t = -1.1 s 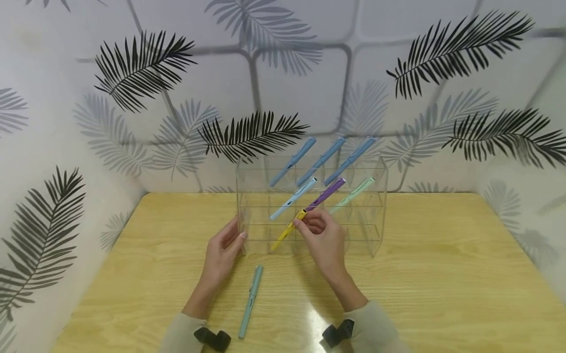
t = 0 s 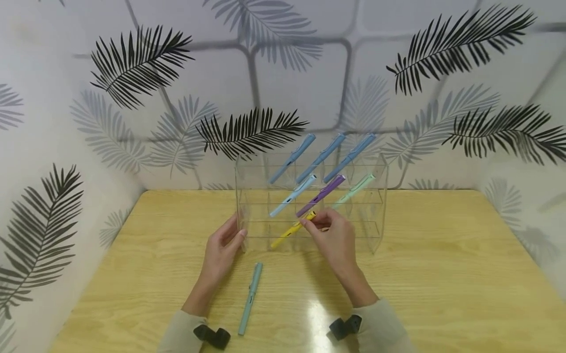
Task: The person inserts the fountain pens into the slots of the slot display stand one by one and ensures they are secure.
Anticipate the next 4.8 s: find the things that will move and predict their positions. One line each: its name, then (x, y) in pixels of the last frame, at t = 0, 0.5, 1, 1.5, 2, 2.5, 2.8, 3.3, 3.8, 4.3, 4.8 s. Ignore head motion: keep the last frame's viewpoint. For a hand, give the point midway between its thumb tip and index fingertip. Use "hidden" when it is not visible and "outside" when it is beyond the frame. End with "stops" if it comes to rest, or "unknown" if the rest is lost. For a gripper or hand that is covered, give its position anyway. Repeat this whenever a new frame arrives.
gray-green fountain pen: (250, 298) (250, 298) (250, 298) (250, 298) (250, 298) (250, 299) (261, 277) (273, 267) (284, 252) (299, 229) (332, 223)
right hand: (306, 219) (308, 220) (311, 214) (278, 240) (265, 254) (255, 266) (263, 267) (271, 258) (279, 242) (297, 218) (330, 200)

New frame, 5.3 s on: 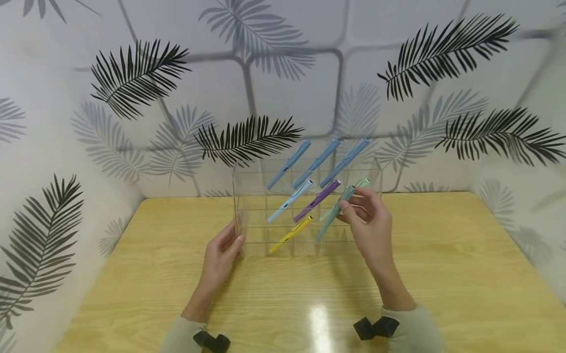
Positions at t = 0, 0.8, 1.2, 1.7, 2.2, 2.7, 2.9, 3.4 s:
gray-green fountain pen: (334, 214) (323, 223) (315, 229) (314, 233) stops
right hand: (342, 197) (330, 211) (323, 217) (321, 222) (324, 224) stops

